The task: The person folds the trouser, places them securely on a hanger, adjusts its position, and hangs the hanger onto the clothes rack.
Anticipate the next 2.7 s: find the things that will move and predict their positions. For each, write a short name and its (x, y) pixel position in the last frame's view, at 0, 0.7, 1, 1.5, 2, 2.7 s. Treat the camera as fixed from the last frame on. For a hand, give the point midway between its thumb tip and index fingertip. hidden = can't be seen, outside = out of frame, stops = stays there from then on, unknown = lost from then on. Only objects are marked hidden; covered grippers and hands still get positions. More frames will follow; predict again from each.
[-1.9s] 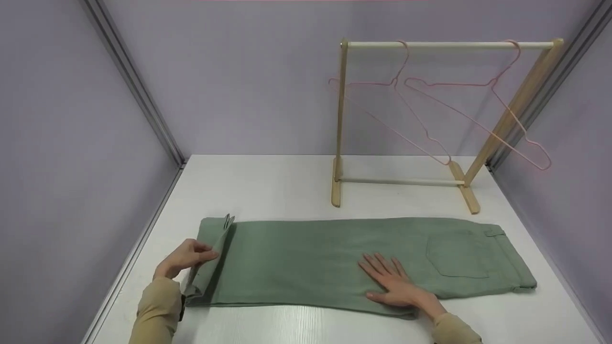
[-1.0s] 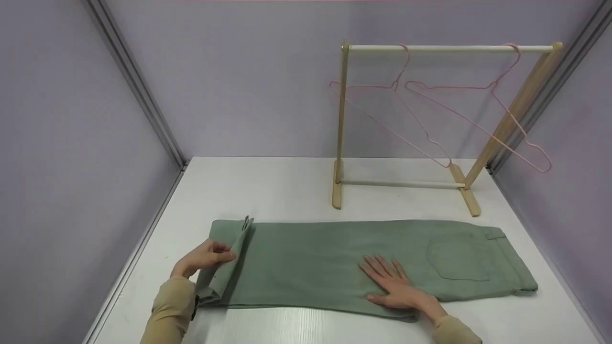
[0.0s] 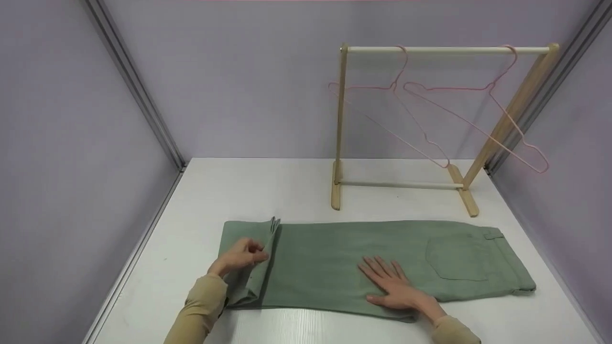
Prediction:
left hand: (263, 258) (278, 267) (278, 267) (280, 269) (282, 269) (291, 261)

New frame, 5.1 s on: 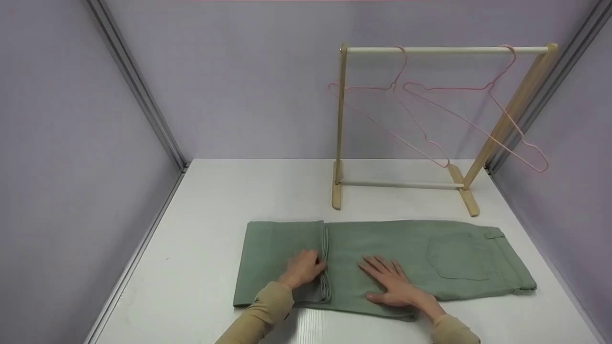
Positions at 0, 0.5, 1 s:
left hand: (320, 267) (296, 256) (263, 241)
right hand: (361, 278) (343, 260) (326, 262)

